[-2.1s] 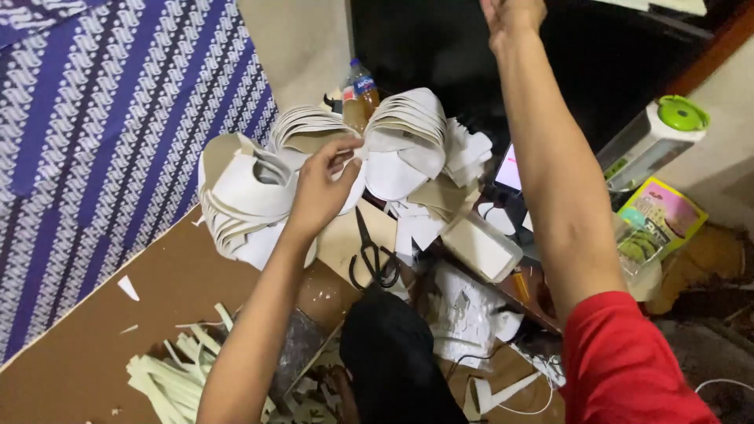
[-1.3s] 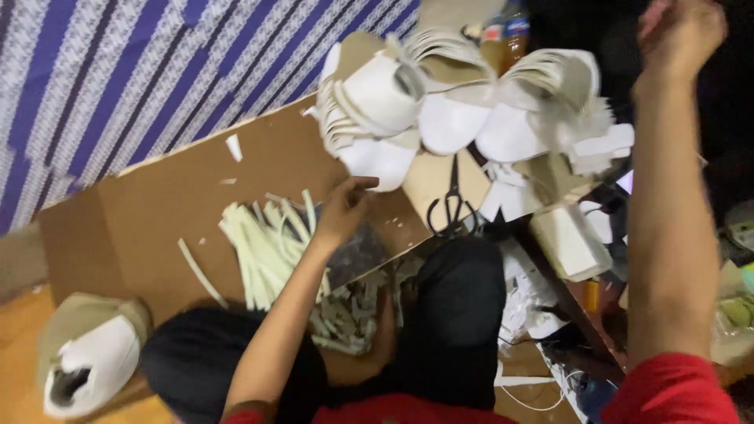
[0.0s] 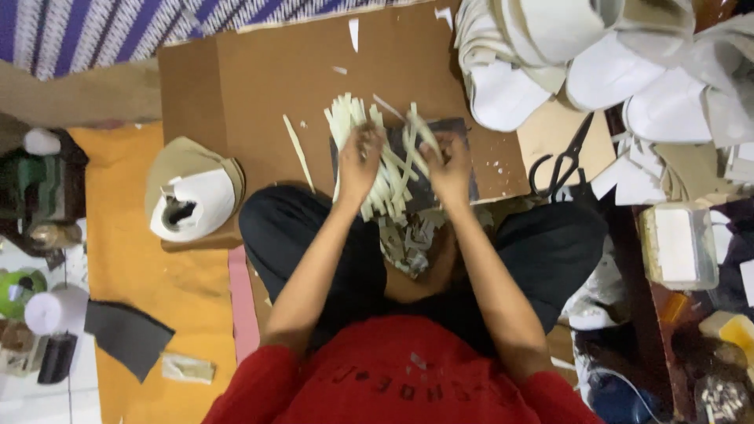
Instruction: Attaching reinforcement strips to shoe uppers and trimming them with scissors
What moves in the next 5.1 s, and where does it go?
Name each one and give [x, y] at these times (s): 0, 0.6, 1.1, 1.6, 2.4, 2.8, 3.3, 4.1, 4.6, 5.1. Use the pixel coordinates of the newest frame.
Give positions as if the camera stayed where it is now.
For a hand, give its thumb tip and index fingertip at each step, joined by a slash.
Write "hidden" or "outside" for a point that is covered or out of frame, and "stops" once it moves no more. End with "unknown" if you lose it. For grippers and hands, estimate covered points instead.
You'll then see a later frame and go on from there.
white and tan shoe upper: [563, 26] [563, 26] [563, 26] outside [463, 221] [447, 194] [454, 190] [446, 214] [445, 221] [435, 224]
pale reinforcement strip: [424, 132] [439, 136] [625, 86] outside [509, 211] [538, 197] [494, 226] [498, 232] stops
small bunch of pale strips: [413, 141] [412, 179] [414, 146] [421, 175] hidden hidden hidden hidden hidden hidden
left hand: [382, 136]/[373, 126] [432, 144]/[429, 121] [414, 158]/[414, 134] [412, 116]/[416, 103] [468, 221]/[459, 195] [451, 184]/[456, 168] [447, 205]/[463, 199] [457, 225]/[471, 211] [453, 231]/[462, 214] [465, 232]/[468, 211]
right hand: [426, 148]/[433, 141] [426, 161]/[436, 154] [609, 84]/[627, 75] outside [501, 185]/[508, 196] [546, 207]/[549, 177] [484, 232]/[481, 214] [486, 231]/[485, 220] stops

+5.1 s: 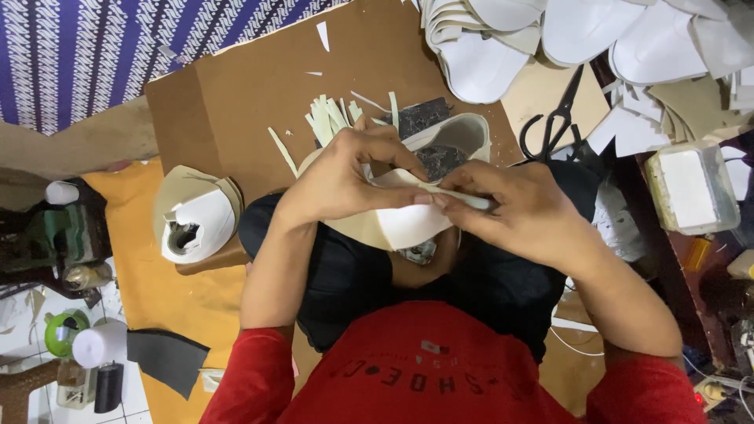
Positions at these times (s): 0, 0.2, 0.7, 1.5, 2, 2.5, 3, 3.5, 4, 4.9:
white and tan shoe upper: [403, 200] [403, 194] [401, 208] [399, 214] [401, 207] [403, 213] [397, 231] [413, 231] [430, 239] [428, 235]
pale reinforcement strip: [457, 197] [454, 193] [455, 204] [469, 198] [464, 199] [458, 206] [465, 210] [428, 209] [424, 215] [453, 217]
left hand: [426, 202]/[425, 180] [413, 197]/[413, 180] [419, 204]/[422, 196] [430, 208]/[430, 198] [425, 200]/[426, 193] [419, 208]/[425, 199] [422, 224]/[434, 213] [412, 213]/[411, 206] [419, 221]/[415, 215] [421, 227]/[419, 217]
right hand: [445, 203]/[442, 192] [453, 211]/[456, 188] [439, 219]/[446, 200] [444, 218]/[453, 199] [441, 213]/[450, 199] [444, 231]/[449, 212] [444, 233]/[458, 219] [437, 236]/[449, 226] [434, 247]/[448, 227] [434, 237]/[442, 216]

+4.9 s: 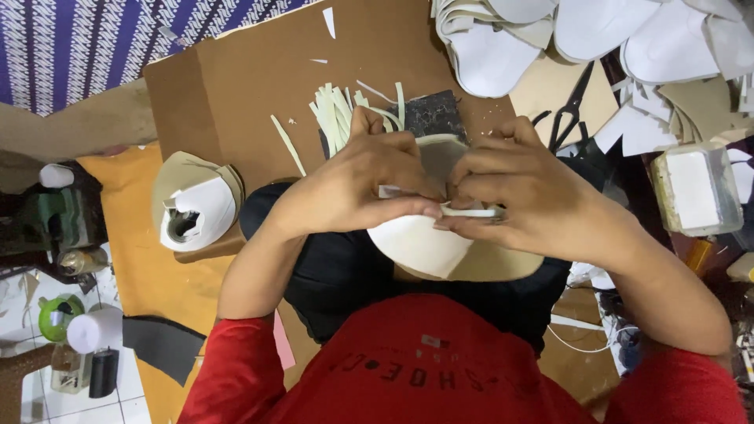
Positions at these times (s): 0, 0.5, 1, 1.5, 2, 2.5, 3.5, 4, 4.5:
white and tan shoe upper: [442, 230] [445, 219] [441, 179] [409, 143] [403, 142] [415, 154] [416, 151] [446, 144] [424, 142]
black scissors: [569, 110] [569, 110] [569, 110] [568, 109] [458, 199] [456, 186] [468, 117] [505, 113] [505, 113]
pale reinforcement strip: [467, 212] [468, 203] [465, 151] [431, 125] [426, 115] [440, 136] hidden hidden hidden
left hand: [435, 221]/[432, 211] [437, 205]/[434, 201] [425, 163]/[428, 157] [402, 126]/[400, 122] [395, 118]/[395, 118] [412, 134]/[406, 134] [424, 129]/[406, 124] [439, 130]/[428, 45] [401, 168]/[394, 82]
right hand: [446, 231]/[453, 210] [446, 221]/[454, 201] [491, 145]/[486, 137] [548, 136]/[587, 128] [455, 235]/[469, 210] [448, 227]/[470, 196] [476, 133]/[488, 116] [467, 170]/[479, 115] [442, 182]/[448, 150]

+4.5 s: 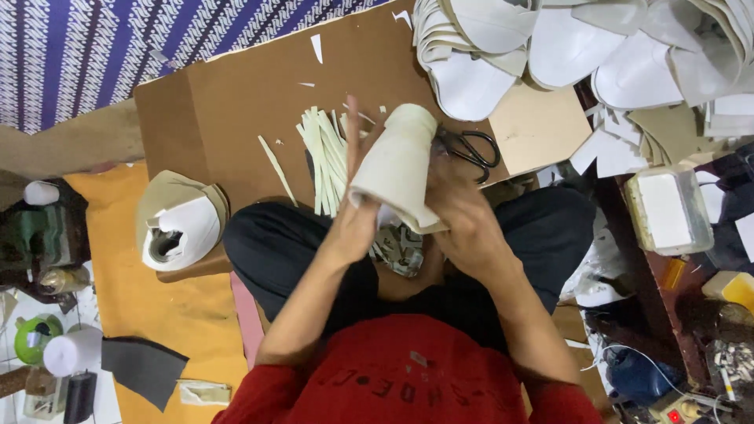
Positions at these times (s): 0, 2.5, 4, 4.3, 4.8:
white and tan shoe upper: [396, 167] [386, 156] [407, 137] [404, 155] [426, 171]
left hand: [369, 193]/[368, 110] [385, 165]/[384, 149] [330, 131]/[366, 109] [393, 185]/[389, 166] [385, 162]/[404, 150]
right hand: [415, 205]/[419, 175] [444, 177]/[442, 174] [444, 145]/[453, 138] [481, 134]/[485, 137] [468, 110]/[469, 118]

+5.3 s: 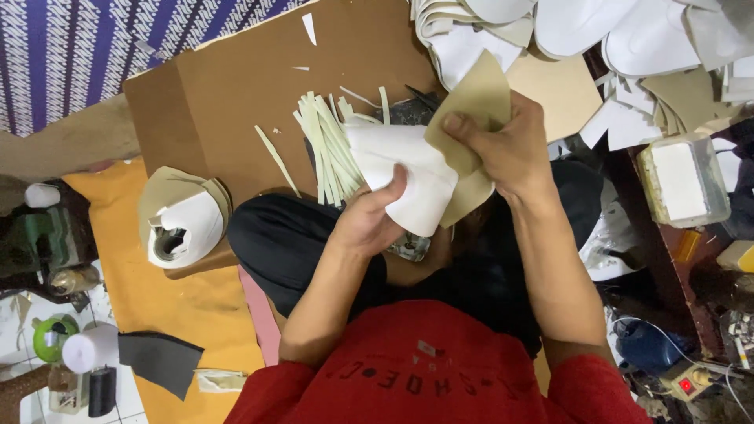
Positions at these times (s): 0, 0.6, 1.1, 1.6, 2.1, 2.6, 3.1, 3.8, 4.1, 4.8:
white and tan shoe upper: [430, 153] [430, 122] [423, 142] [418, 137] [430, 163] [427, 162] [432, 159] [430, 136] [453, 141] [523, 136]
left hand: [405, 162]/[429, 147] [386, 149]/[392, 121] [395, 155]/[392, 118] [396, 167]/[392, 147] [371, 156]/[393, 147] [380, 174]/[398, 165] [376, 149]/[400, 127] [419, 191]/[420, 172] [359, 226]/[376, 217] [471, 162]/[477, 131]
right hand: [440, 115]/[460, 112] [442, 123]/[453, 109] [439, 117]/[446, 118] [479, 47]/[432, 78] [433, 106]/[438, 127] [443, 125]/[450, 130] [434, 137]/[441, 121] [435, 112]/[493, 110] [473, 139]/[491, 122] [576, 124]/[565, 93]

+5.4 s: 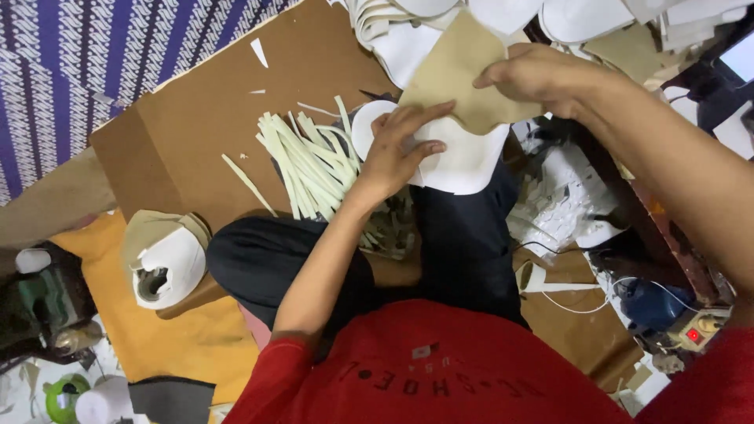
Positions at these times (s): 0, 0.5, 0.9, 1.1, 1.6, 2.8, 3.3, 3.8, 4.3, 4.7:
white and tan shoe upper: [454, 118] [447, 134] [445, 151] [446, 148] [461, 133] [451, 135] [456, 140] [456, 125] [445, 120] [451, 122]
left hand: [447, 146]/[453, 109] [449, 138]/[444, 128] [451, 155]/[440, 147] [446, 149]/[443, 145] [449, 140]/[453, 137] [434, 141]/[429, 138] [438, 136]/[445, 138] [439, 118]/[446, 116] [427, 120]/[429, 124] [434, 118]/[433, 126]
right hand: [475, 80]/[497, 71] [439, 107]/[451, 117] [465, 131]/[464, 126] [479, 129]/[474, 124] [452, 116]/[452, 117] [440, 139]/[445, 130] [452, 127]/[457, 124] [449, 113]/[460, 116] [441, 109]/[443, 105] [444, 114]/[453, 119]

